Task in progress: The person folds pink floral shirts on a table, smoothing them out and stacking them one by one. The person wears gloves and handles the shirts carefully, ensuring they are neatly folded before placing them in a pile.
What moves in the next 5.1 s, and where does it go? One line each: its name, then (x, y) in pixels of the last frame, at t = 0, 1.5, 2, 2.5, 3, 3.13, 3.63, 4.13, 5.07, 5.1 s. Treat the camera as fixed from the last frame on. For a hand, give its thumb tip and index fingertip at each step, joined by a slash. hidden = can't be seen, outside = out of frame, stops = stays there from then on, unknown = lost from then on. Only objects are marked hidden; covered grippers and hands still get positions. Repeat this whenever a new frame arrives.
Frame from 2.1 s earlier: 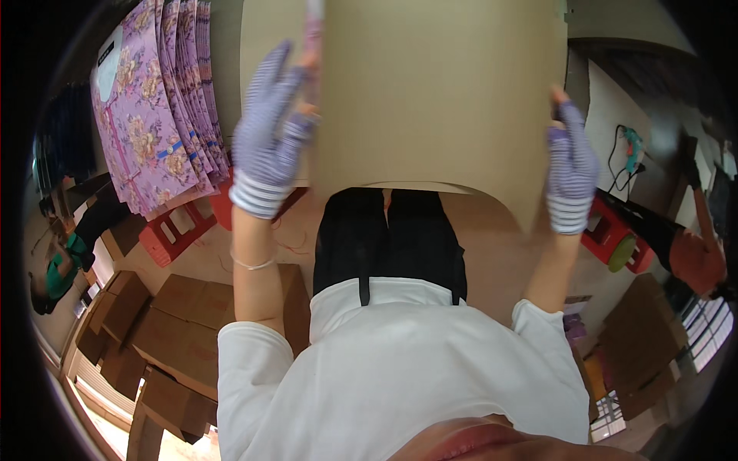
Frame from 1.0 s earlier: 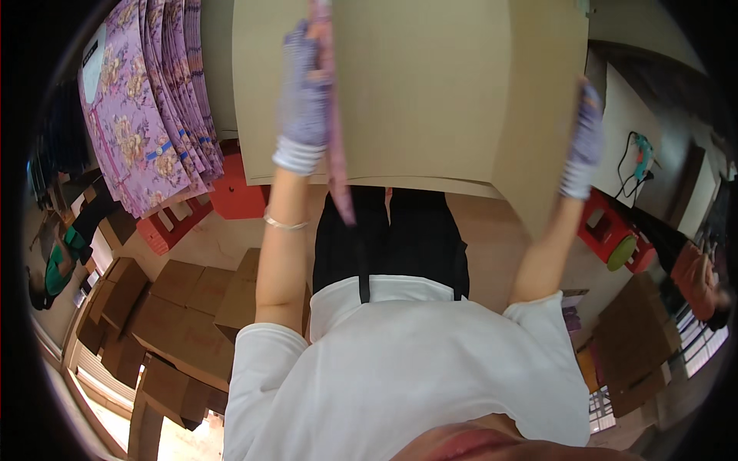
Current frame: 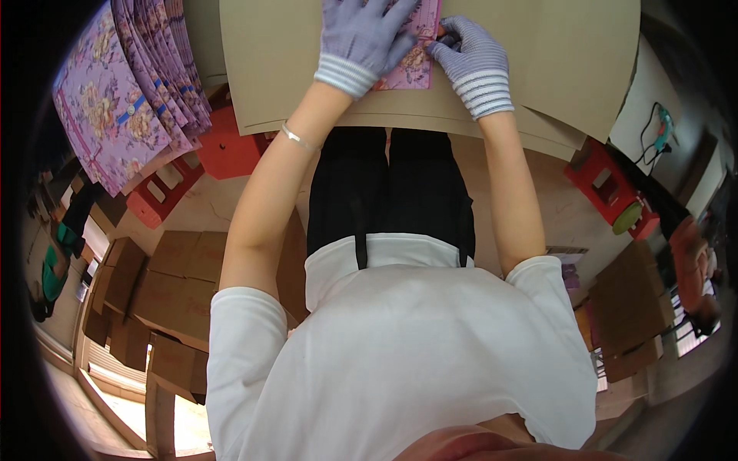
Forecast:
pink floral paper shirt: (473, 46) outside outside (448, 6) outside outside outside outside outside outside
left hand: (406, 36)/outside (399, 64)/(408, 13) unknown
right hand: (429, 47)/(441, 28) (428, 66)/(447, 37) (424, 80)/(442, 48) (429, 62)/(450, 37) (344, 54)/(330, 31) (295, 60)/(276, 37) outside outside (415, 25)/outside (413, 36)/outside

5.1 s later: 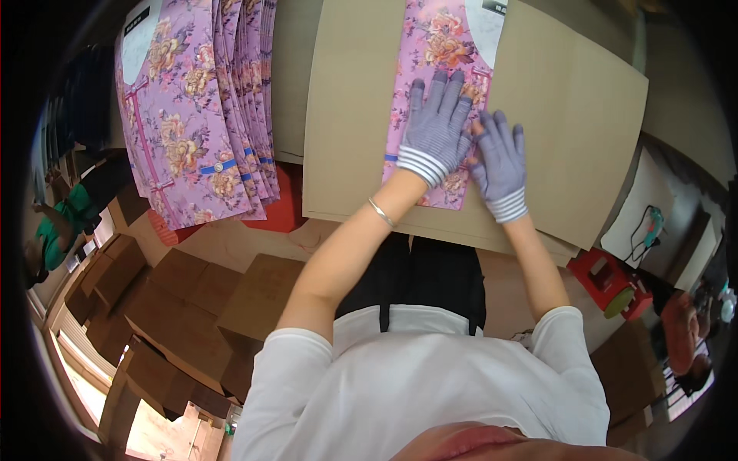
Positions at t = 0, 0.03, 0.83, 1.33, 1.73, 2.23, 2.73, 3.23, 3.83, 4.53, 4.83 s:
pink floral paper shirt: (490, 104) (490, 103) (486, 122) (485, 144) (485, 154) (470, 160) (471, 156) (475, 119) (476, 104) (473, 124) (470, 144)
left hand: (467, 132)/(462, 93) (465, 130)/(464, 91) (445, 33)/outside (427, 210)/(456, 192) (446, 136)/(456, 106) (446, 133)/(455, 105) (448, 159)/(461, 139) (443, 157)/(459, 141) (440, 158)/(461, 145) (441, 149)/(463, 132) (446, 147)/(462, 133)
right hand: (463, 154)/(475, 119) (459, 163)/(471, 127) (454, 184)/(455, 148) (475, 166)/(475, 141) (619, 190)/(630, 183) (516, 152)/(558, 121) (488, 148)/(529, 113) (495, 95)/(518, 76) (489, 83)/(507, 58) (495, 81)/(514, 56) (497, 82)/(513, 56)

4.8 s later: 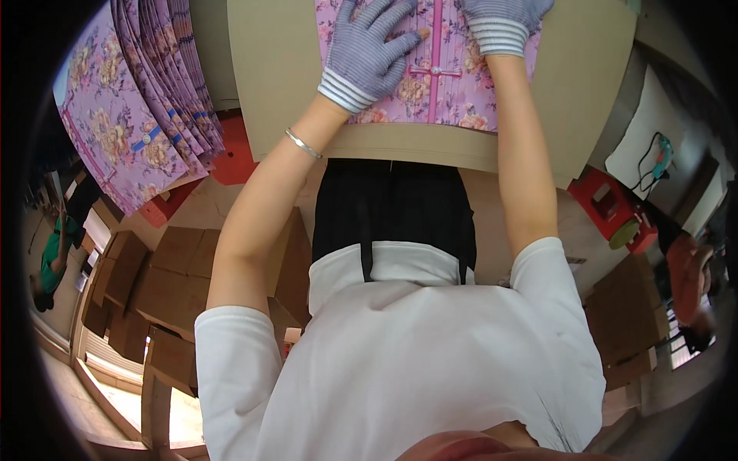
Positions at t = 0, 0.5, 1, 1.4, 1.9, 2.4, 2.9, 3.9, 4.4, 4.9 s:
pink floral paper shirt: (434, 46) (433, 41) (435, 9) (435, 10) (433, 4) (434, 4) (432, 4) (423, 24) (420, 47) (417, 44)
left hand: (403, 53)/(419, 34) (400, 53)/(418, 32) (399, 14)/outside outside outside outside (409, 2)/outside outside (398, 46)/(410, 24) (401, 53)/(414, 27)
right hand: outside outside outside outside outside outside outside (474, 21)/outside (484, 147)/(473, 145) outside

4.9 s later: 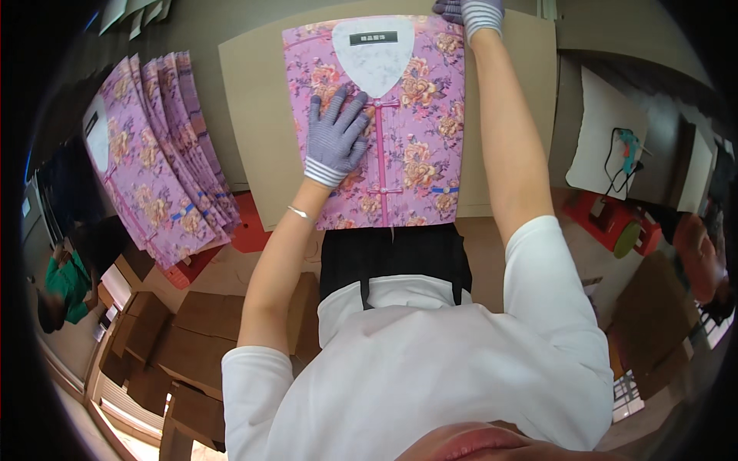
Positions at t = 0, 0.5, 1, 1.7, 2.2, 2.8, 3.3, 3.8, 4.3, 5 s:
pink floral paper shirt: (378, 121) (376, 139) (150, 168) (143, 188) stops
pink floral paper shirt: hidden (501, 113) (501, 113) (381, 127) (395, 152) (387, 139) (394, 124) (390, 120) (422, 134) (424, 143)
left hand: (363, 134)/(368, 111) (310, 192)/(290, 175) (121, 221)/(113, 212) (314, 158)/(287, 139) (229, 157)/(222, 143) (347, 150)/(324, 115) (380, 145)/(341, 103) (262, 114)/(237, 86) (385, 123)/(366, 88) (393, 165)/(384, 131)
right hand: outside (449, 185)/(454, 173) (317, 186)/(312, 157) (555, 179)/(572, 166) (578, 168)/(592, 144) (455, 131)/(466, 102) (431, 156)/(487, 100) (574, 110)/(582, 84) (414, 154)/(418, 140) (414, 148)/(420, 133)

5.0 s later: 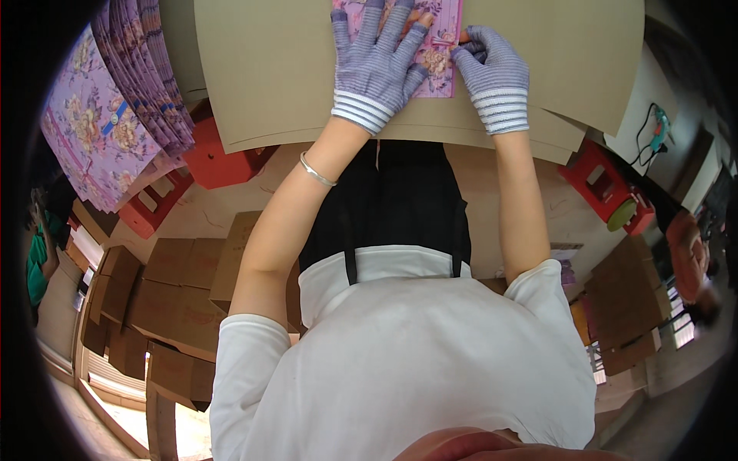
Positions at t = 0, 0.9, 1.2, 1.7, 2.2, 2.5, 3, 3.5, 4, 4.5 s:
pink floral paper shirt: (473, 46) outside outside (464, 10) outside (474, 15) (449, 21) outside outside outside
left hand: (423, 67)/(420, 20) (420, 51)/outside unknown
right hand: (452, 52)/(462, 37) (439, 98)/(460, 60) (437, 104)/(455, 67) (440, 90)/(457, 59) (636, 84)/(641, 78) (662, 66)/(640, 41) (474, 21)/outside outside outside outside

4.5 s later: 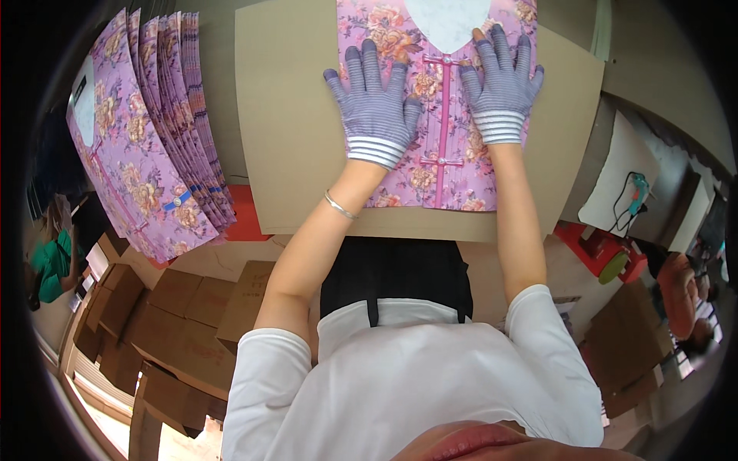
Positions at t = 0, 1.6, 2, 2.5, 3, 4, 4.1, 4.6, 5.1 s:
pink floral paper shirt: (444, 98) (441, 89) (440, 101) (442, 105) (434, 112) (426, 127) (421, 129) (416, 127) (206, 140)
left hand: (411, 98)/(399, 60) (426, 99)/(443, 68) (421, 96)/(442, 70) (413, 99)/(439, 75) (414, 89)/(442, 70) (396, 124)/(422, 105) (394, 122)/(419, 103) (344, 124)/(332, 102) (176, 209)/(161, 196)
right hand: (462, 64)/(476, 35) (455, 69)/(474, 39) (454, 174)/(455, 141) outside (449, 242)/(447, 225) (539, 58)/(520, 63) (521, 121)/(506, 122) (496, 232)/(493, 224) (364, 216)/(358, 186)

